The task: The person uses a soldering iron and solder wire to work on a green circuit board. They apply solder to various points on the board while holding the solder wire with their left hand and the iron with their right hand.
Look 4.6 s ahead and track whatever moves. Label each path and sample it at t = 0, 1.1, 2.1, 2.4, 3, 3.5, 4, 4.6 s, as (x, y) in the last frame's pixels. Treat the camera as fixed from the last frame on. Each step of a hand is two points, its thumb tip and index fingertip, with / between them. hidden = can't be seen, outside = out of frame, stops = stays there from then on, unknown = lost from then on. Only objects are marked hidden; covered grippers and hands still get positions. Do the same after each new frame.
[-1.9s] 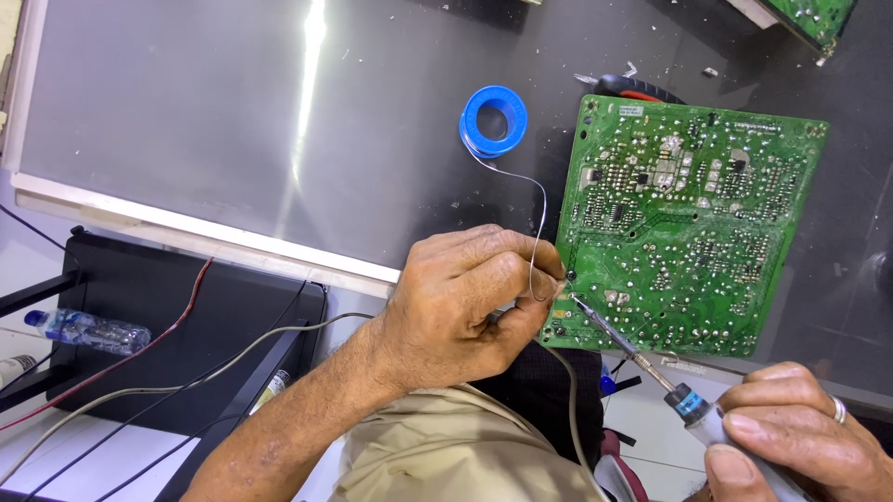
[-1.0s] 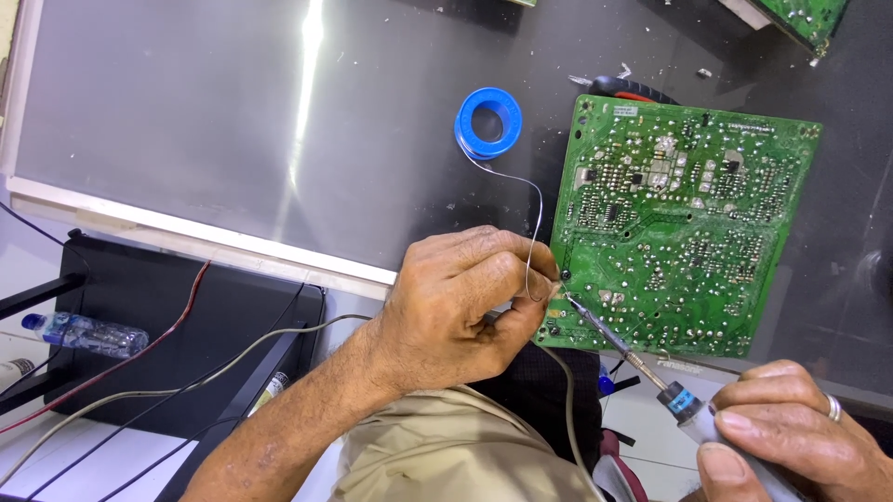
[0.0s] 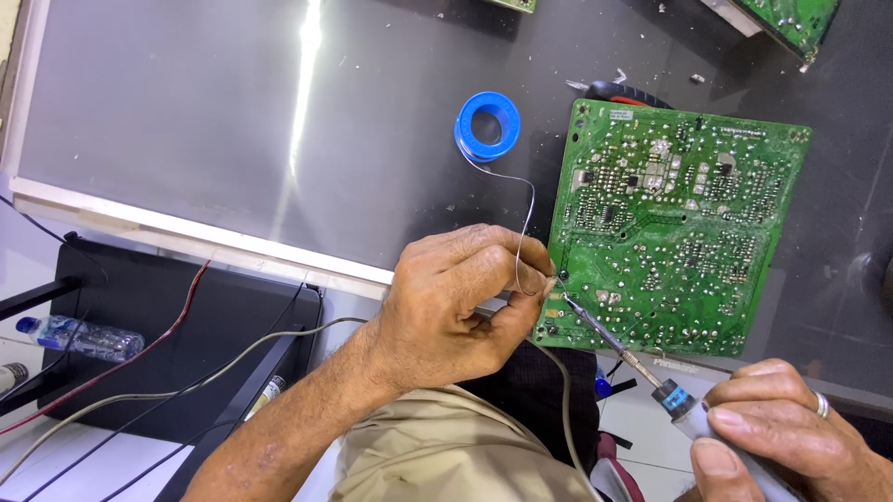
grey soldering iron: (682, 407) (689, 408) (751, 409) (753, 405) (704, 390) stops
strand of solder wire: (532, 212) (533, 208) (545, 181) (549, 187) (552, 192) stops
left hand: (529, 273)/(529, 295) (533, 274)/(532, 292) (575, 260)/(550, 273) (579, 264)/(555, 274) (558, 263)/(549, 279) (554, 266)/(555, 280) (548, 266)/(549, 286) (545, 270)/(549, 286)
right hand: (706, 426)/(721, 414) (709, 431)/(723, 409) (796, 432)/(804, 421) (791, 446)/(804, 415) (742, 414)/(746, 392) (748, 427)/(752, 401) (743, 423)/(749, 400) (740, 422)/(746, 400)

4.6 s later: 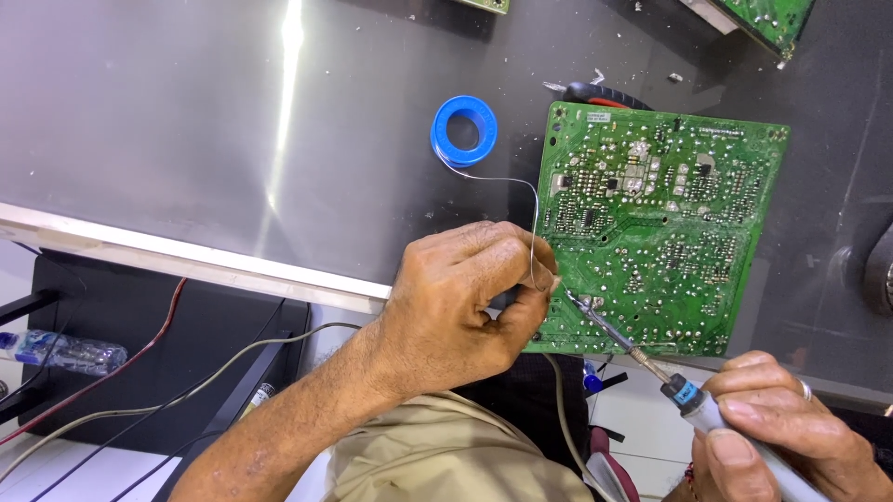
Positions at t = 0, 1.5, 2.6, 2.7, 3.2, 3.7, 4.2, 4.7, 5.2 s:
strand of solder wire: (536, 201) (531, 199) (534, 199) (531, 198) (522, 184) (532, 183) (533, 184) (538, 188) (541, 186)
left hand: (525, 278)/(528, 295) (525, 278)/(525, 294) (522, 276)/(525, 294) (523, 275)/(526, 293) (529, 261)/(520, 276) (533, 257)/(526, 278) (529, 258)/(524, 279) (522, 271)/(526, 291) (524, 268)/(531, 283)

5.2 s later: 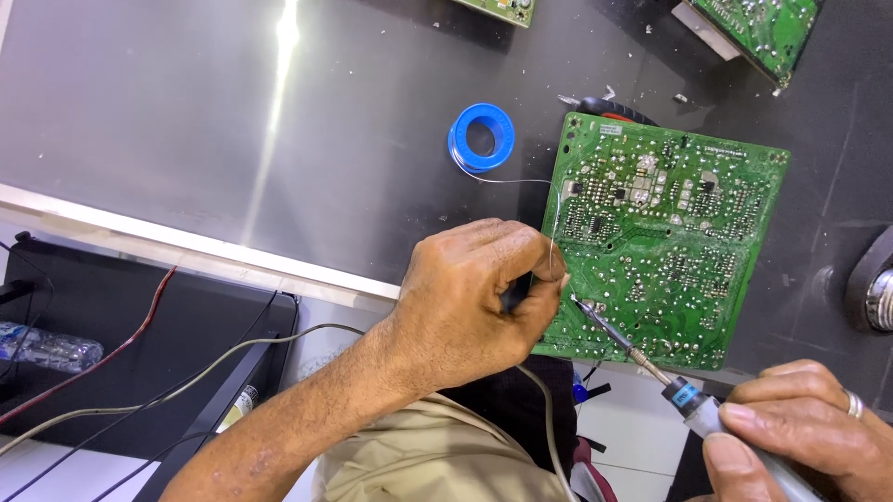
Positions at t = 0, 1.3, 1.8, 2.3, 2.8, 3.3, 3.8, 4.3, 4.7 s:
grey soldering iron: (692, 403) (688, 403) (697, 406) (689, 406) (792, 480) (739, 415) (728, 412) (721, 409) (722, 404)
left hand: (537, 272)/(545, 287) (534, 275)/(542, 287) (540, 275)/(543, 283) (539, 274)/(546, 285) (541, 277)/(547, 285) (549, 273)/(548, 282) (550, 273)/(546, 283) stops
right hand: (718, 421)/(734, 413) (710, 421)/(732, 420) (721, 430)/(737, 422) (706, 421)/(725, 414) outside/(796, 490) (771, 442)/(793, 430) (750, 437)/(775, 429) (749, 429)/(763, 422) (752, 427)/(763, 423)

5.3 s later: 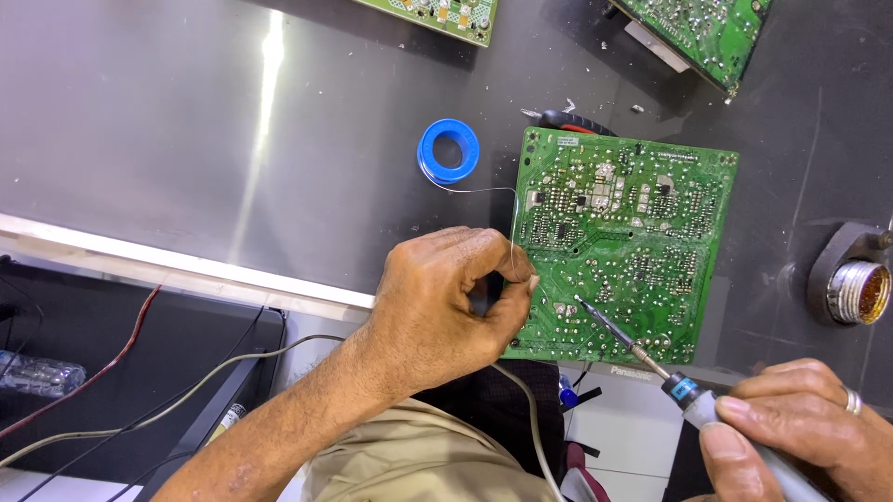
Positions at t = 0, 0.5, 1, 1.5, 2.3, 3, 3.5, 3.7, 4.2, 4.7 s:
strand of solder wire: (516, 201) (519, 197) (541, 206) (539, 204) (545, 227) (547, 228) (543, 216) stops
blue solder spool: (448, 151) (448, 151) (457, 162) (457, 161) (467, 178) stops
left hand: (525, 279)/(513, 289) (539, 274)/(528, 288) (537, 274)/(523, 307) (526, 274)/(518, 302) (551, 290)/(545, 308) (547, 291)/(545, 311) (538, 276)/(524, 303) (521, 278)/(523, 299) stops

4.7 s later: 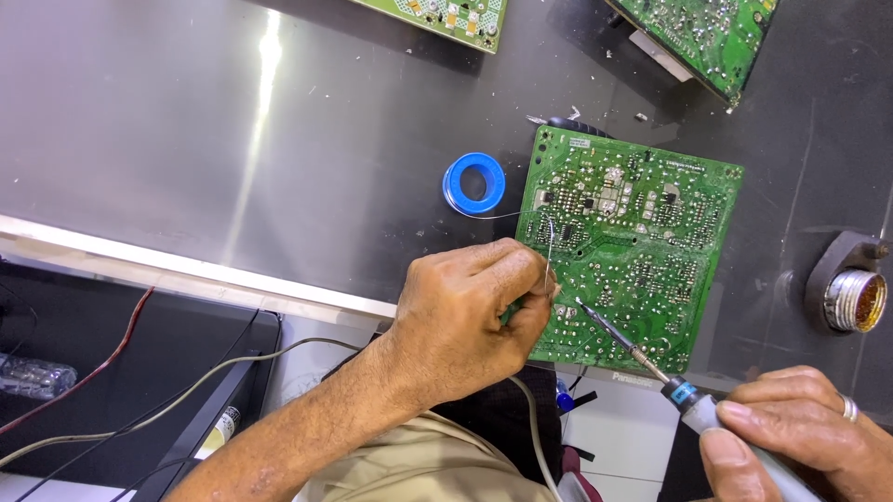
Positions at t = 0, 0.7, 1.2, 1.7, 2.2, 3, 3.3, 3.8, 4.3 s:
grey soldering iron: (689, 400) (692, 399) (691, 397) (688, 399) (689, 399) (739, 397) (730, 376) (782, 384) (752, 366)
strand of solder wire: (550, 222) (549, 220) (549, 221) (549, 221) (549, 220) (550, 221) (544, 215) (518, 215) (509, 228)
left hand: (522, 286)/(528, 305) (527, 283)/(524, 304) (526, 283)/(526, 303) (524, 283)/(529, 302) (525, 286)/(531, 300) (526, 284)/(532, 302) (542, 279)/(534, 296) (558, 273)/(550, 289) (560, 277)/(556, 272)
right hand: (716, 417)/(726, 410) (719, 419)/(729, 409) (717, 419)/(729, 410) (714, 419)/(726, 405) (715, 418)/(728, 412) (781, 435)/(776, 408) (772, 404)/(765, 378) (827, 417)/(816, 385) (742, 408)/(792, 374)

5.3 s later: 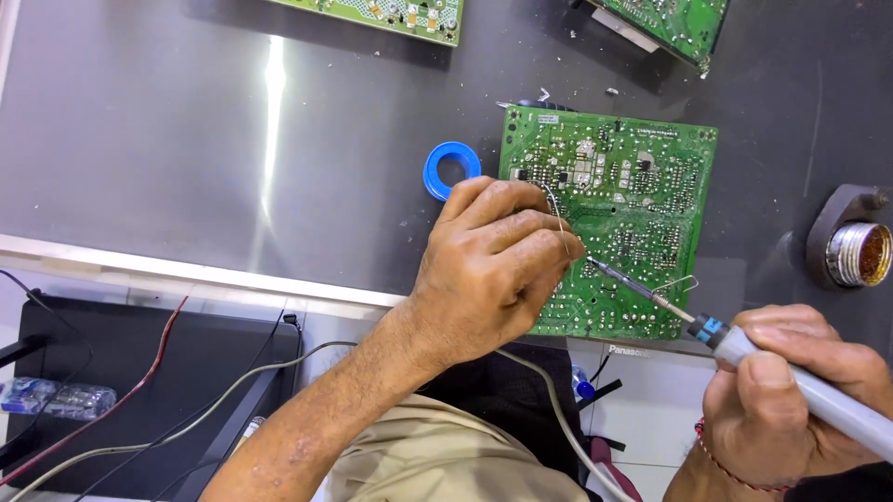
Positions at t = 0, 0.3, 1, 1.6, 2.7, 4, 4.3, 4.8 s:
grey soldering iron: (717, 336) (709, 331) (701, 329) stops
right hand: (760, 352)/(772, 347) (748, 348)/(758, 340) (741, 347)/(752, 334) stops

